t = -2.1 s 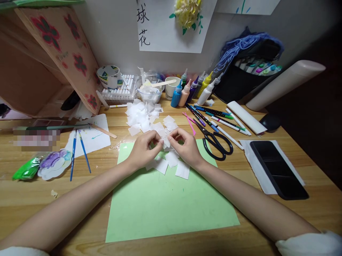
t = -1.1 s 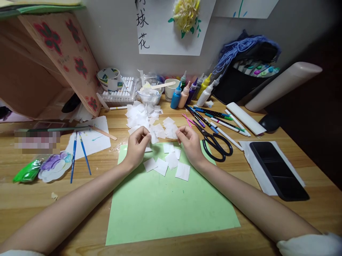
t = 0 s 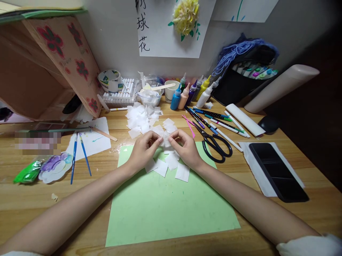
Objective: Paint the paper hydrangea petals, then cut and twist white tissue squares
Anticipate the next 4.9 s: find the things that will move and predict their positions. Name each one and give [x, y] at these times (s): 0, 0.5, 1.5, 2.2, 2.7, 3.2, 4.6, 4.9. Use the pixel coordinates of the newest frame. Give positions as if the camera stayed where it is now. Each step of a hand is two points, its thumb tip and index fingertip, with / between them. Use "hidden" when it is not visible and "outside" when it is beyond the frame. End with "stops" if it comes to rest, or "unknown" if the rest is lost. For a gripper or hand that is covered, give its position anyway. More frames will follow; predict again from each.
white tissue square: [166, 141] [171, 134] [163, 137] [156, 131] [149, 118] [143, 89] hidden hidden
white tissue square: [168, 150] [168, 150] [168, 150] [168, 150] [168, 150] [168, 150] [166, 144] [165, 143]
left hand: [162, 139]/[161, 143] [157, 134]/[154, 139] [159, 135]/[157, 138] [151, 129]/[151, 134] [151, 111]/[150, 114] [138, 91]/[143, 84] [165, 145]/[164, 146] [164, 143]/[163, 144]
right hand: [169, 138]/[170, 141] [177, 130]/[178, 134] [170, 135]/[168, 130] [178, 129]/[175, 124] [169, 136]/[164, 139] [165, 151]/[164, 150] [167, 143]/[168, 144] [167, 142]/[167, 143]

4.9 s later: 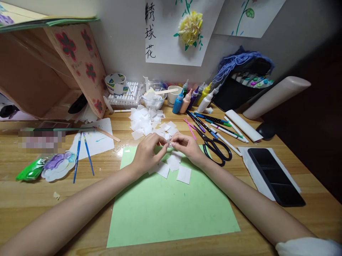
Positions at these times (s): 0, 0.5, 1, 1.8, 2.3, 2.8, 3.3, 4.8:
white tissue square: [169, 144] [168, 142] [169, 143] [170, 141] [170, 140] [173, 136] [173, 134] [167, 142]
left hand: [167, 145]/[166, 146] [165, 143]/[164, 145] [165, 143]/[164, 146] [168, 144]/[165, 147] [163, 143]/[163, 147] [157, 138]/[156, 144] [154, 135]/[154, 140] [165, 142]/[163, 142]
right hand: [170, 144]/[170, 145] [170, 143]/[169, 144] [170, 143]/[169, 144] [172, 142]/[173, 143] [175, 139]/[176, 140] [177, 137]/[179, 138] [178, 134]/[179, 132] [170, 143]/[165, 139]

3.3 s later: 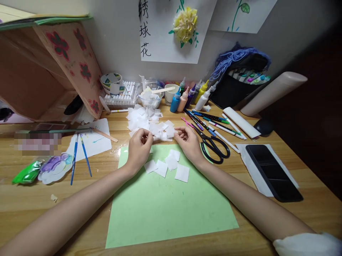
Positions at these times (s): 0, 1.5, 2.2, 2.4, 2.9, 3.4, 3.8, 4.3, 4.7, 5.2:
white tissue square: [170, 133] [164, 141] [164, 142] [164, 143] [166, 143] [167, 145] [166, 144] [167, 138] stops
left hand: [151, 134]/[151, 139] [162, 141]/[161, 141] [163, 143]/[160, 144] [162, 143]/[161, 144] [163, 144]/[161, 145] [164, 146]/[164, 147] [162, 145]/[161, 146] [160, 143]/[158, 145] [157, 142]/[156, 144] [153, 135]/[151, 135]
right hand: [176, 133]/[176, 130] [167, 142]/[162, 138] [166, 144]/[162, 141] [166, 144]/[163, 142] [167, 143]/[166, 143] [169, 145]/[168, 147] [169, 143]/[172, 145] [171, 139]/[175, 141] [175, 137]/[179, 141] [172, 137]/[174, 140]

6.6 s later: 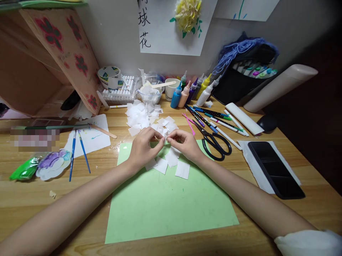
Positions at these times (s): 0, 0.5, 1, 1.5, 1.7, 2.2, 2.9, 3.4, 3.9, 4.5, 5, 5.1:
white tissue square: [166, 140] [166, 143] [166, 145] [166, 143] [166, 139] [166, 142] [166, 146] [167, 140] [171, 130] [162, 136] [170, 134] [171, 133]
left hand: [163, 139]/[162, 141] [163, 142]/[162, 142] [163, 143]/[162, 145] [162, 143]/[161, 144] [161, 142]/[160, 144] [163, 144]/[162, 147] [166, 144]/[160, 151] [161, 140]/[159, 149] [154, 131]/[155, 141] [156, 133]/[156, 143] [146, 125]/[147, 136] [146, 125]/[146, 130]
right hand: [167, 140]/[167, 140] [167, 141]/[168, 143] [167, 143]/[170, 146] [168, 142]/[171, 145] [170, 139]/[173, 140] [166, 139]/[171, 145] [166, 144]/[170, 151] [171, 136]/[175, 145] [177, 128]/[176, 136] [168, 141]/[166, 141] [171, 138]/[170, 139] [172, 135]/[172, 137]

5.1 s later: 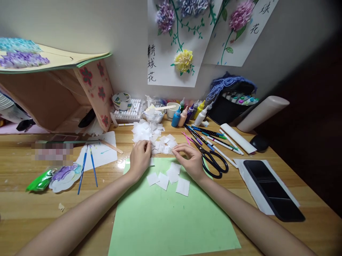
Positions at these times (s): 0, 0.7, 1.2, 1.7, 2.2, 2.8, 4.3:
white tissue square: [173, 150] [155, 108] hidden hidden hidden hidden hidden
white tissue square: [172, 175] [172, 175] [172, 175] [168, 157] [170, 159] [170, 158] [168, 159]
left hand: [150, 142]/[151, 147] [144, 148]/[145, 140] [147, 148]/[150, 142] [164, 158]/[165, 156] [173, 164]/[170, 162] [168, 158]/[169, 161] [167, 155]/[164, 159]
right hand: [174, 152]/[173, 154] [157, 106]/[154, 105] [172, 167]/[171, 165] [170, 167]/[171, 161] [172, 157]/[175, 154] [170, 159]/[171, 152] [169, 162]/[173, 161]

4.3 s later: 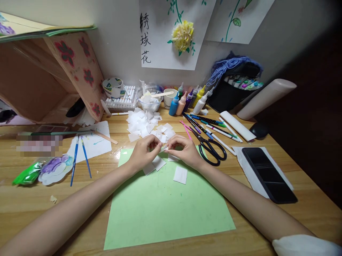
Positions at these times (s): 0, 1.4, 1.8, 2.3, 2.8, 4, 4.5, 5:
white tissue square: [164, 149] [163, 145] [165, 149] [165, 144] [166, 146] [167, 140] stops
left hand: [163, 145]/[160, 149] [160, 139]/[159, 141] [163, 145]/[163, 145] [163, 144]/[158, 142] [162, 147]/[161, 149] [159, 138]/[157, 140] [152, 133]/[150, 139] [164, 146]/[164, 142]
right hand: [165, 151]/[169, 150] [168, 145]/[166, 144] [169, 144]/[168, 147] [169, 145]/[171, 146] [168, 146]/[170, 147] [172, 142]/[176, 144] [173, 141]/[178, 143] [170, 142]/[172, 145]

